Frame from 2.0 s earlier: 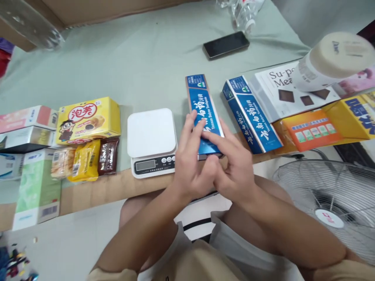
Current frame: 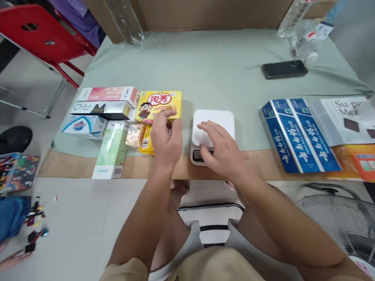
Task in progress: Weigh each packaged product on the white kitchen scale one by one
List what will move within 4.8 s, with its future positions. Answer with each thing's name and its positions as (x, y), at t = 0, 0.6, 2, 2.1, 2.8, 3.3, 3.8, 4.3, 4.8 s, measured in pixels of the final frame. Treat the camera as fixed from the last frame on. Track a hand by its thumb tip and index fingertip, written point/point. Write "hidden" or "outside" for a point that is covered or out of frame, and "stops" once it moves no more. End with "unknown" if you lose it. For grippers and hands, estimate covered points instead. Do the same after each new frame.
yellow cream puff box: (158, 106) (162, 106) (206, 117) (206, 118) (219, 116) (274, 101) (301, 110) (298, 118) (303, 116)
left hand: (177, 118)/(178, 114) (154, 115)/(149, 113) (188, 124)/(185, 117) (188, 124)/(185, 117) (203, 111)/(197, 110) (255, 113)/(232, 97) (326, 132)/(295, 108) (303, 144)/(288, 131) (304, 144)/(300, 123)
right hand: (203, 144)/(193, 128) (175, 133)/(170, 117) (235, 138)/(238, 121) (232, 139)/(237, 121) (257, 140)/(265, 116) (316, 130)/(329, 113) (327, 140)/(371, 118) (319, 150)/(317, 143) (308, 149)/(313, 141)

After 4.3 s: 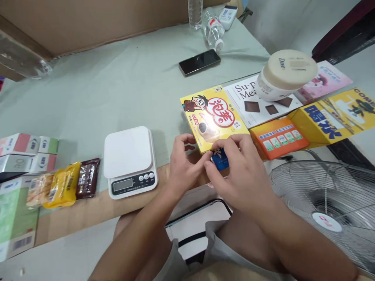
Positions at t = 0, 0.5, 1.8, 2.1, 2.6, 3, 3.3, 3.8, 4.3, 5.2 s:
yellow cream puff box: (213, 117) (220, 113) stops
clear-wrapped orange pastry: (40, 190) (40, 190) (48, 192) (49, 191) (49, 189) (14, 189) (122, 165) (131, 165) (165, 139) (155, 146)
left hand: (208, 151)/(195, 140) (206, 151)/(201, 129) (40, 196)/(27, 190) (49, 205)/(43, 186) (55, 202)/(49, 185) (27, 202)/outside (116, 180)/(110, 160) (120, 176)/(113, 162) (115, 173)/(108, 159) (71, 193)/(52, 182)
right hand: (210, 160)/(211, 150) (205, 159)/(211, 148) (52, 210)/(56, 206) (54, 209)/(60, 205) (59, 210)/(66, 205) (52, 206)/(50, 206) (124, 181)/(110, 169) (141, 179)/(129, 163) (164, 147)/(168, 145) (120, 178)/(121, 175)

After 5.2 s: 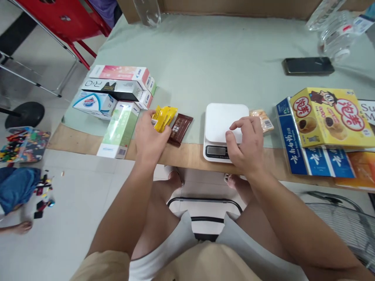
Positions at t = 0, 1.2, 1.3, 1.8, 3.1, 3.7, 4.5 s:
yellow snack packet: (163, 117) (216, 117) (224, 119) (249, 142) (272, 148) (272, 148) (256, 140)
dark brown snack packet: (180, 129) (180, 129) (180, 129) (180, 129) (226, 128) (239, 121) (240, 124)
left hand: (164, 128)/(156, 112) (205, 127)/(207, 115) (209, 129)/(213, 118) (212, 130)/(216, 118) (212, 123)/(209, 113) (199, 124)/(199, 117) (199, 123)/(198, 115)
right hand: (228, 132)/(228, 130) (238, 138)/(243, 127) (240, 140)/(250, 122) (251, 147)/(247, 139) (224, 142)/(223, 132) (236, 139)/(229, 126) (250, 142)/(250, 126)

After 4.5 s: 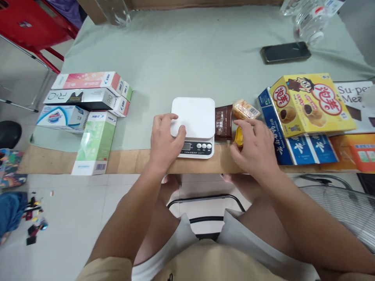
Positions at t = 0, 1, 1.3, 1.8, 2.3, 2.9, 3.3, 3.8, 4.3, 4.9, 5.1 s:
yellow snack packet: (240, 137) (240, 140) (243, 142) (259, 141) stops
dark brown snack packet: (223, 122) (223, 122) (223, 122) (224, 118) (229, 113) (235, 110) (236, 113) stops
green and white toothpaste box: (95, 143) (95, 143) (95, 143) (95, 143) (95, 143) (95, 143) (95, 143) (95, 143) (97, 141) (129, 118) (177, 110)
left hand: (179, 127)/(178, 118) (179, 126)/(176, 119) (179, 126)/(177, 119) (178, 125)/(177, 119) (180, 125)/(178, 118) (180, 125)/(178, 119) (173, 120)/(172, 116) (82, 115)/(82, 107) (71, 146)/(81, 153) (106, 140)/(117, 150) (158, 121)/(170, 133)
right hand: (235, 139)/(233, 123) (242, 147)/(233, 135) (249, 145)/(236, 135) (226, 143)/(217, 131) (227, 136)/(221, 123) (236, 128)/(231, 122) (226, 132)/(222, 122) (148, 134)/(142, 125) (114, 161)/(99, 151) (138, 168)/(130, 133) (176, 150)/(171, 119)

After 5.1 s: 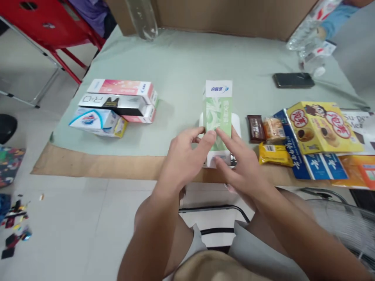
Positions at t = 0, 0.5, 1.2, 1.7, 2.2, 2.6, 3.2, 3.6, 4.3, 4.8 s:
green and white toothpaste box: (219, 122) (232, 128) (232, 128) (203, 122) (216, 116) (238, 121) (246, 123) (253, 123) (245, 129) (245, 129)
white kitchen scale: (221, 139) (221, 139) (196, 136) (191, 134) (191, 134) (191, 134) (191, 134) (191, 134) (186, 136) (185, 136)
left hand: (211, 131)/(212, 142) (215, 122)/(208, 122) (181, 125)/(179, 125) (208, 137)/(200, 125) (225, 136)/(215, 124) (248, 140)/(239, 127) (253, 145)/(251, 136) unknown
right hand: (213, 157)/(209, 129) (241, 146)/(237, 127) (212, 141)/(214, 120) (219, 149)/(211, 130) (228, 155)/(219, 131) (247, 156)/(241, 132) (256, 158)/(254, 132) (261, 161)/(258, 136) (204, 156)/(201, 141) (159, 129)/(147, 112)

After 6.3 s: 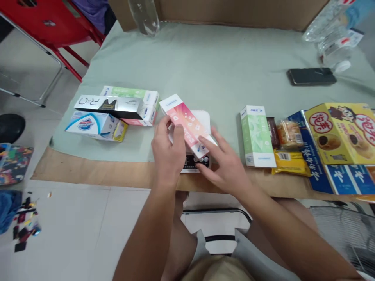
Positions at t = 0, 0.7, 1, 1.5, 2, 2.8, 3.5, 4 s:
green and white toothpaste box: (257, 137) (257, 137) (259, 132) (265, 132) (240, 143) stops
pink and white toothpaste box: (185, 126) (241, 129) (235, 130) (242, 129) (233, 137) stops
green and white toothpaste box: (129, 94) (129, 94) (129, 94) (129, 94) (129, 94) (147, 94) (185, 123) (187, 126)
left hand: (179, 122)/(178, 115) (247, 135)/(236, 122) (237, 141)/(231, 122) (247, 140)/(240, 119) (139, 107)/(156, 96) (131, 118)/(157, 108) unknown
right hand: (200, 159)/(196, 138) (247, 168)/(239, 151) (269, 150)/(261, 140) (271, 150)/(264, 140) (223, 135)/(217, 122) (170, 104)/(163, 92) (191, 159)/(195, 147) (190, 161)/(186, 138)

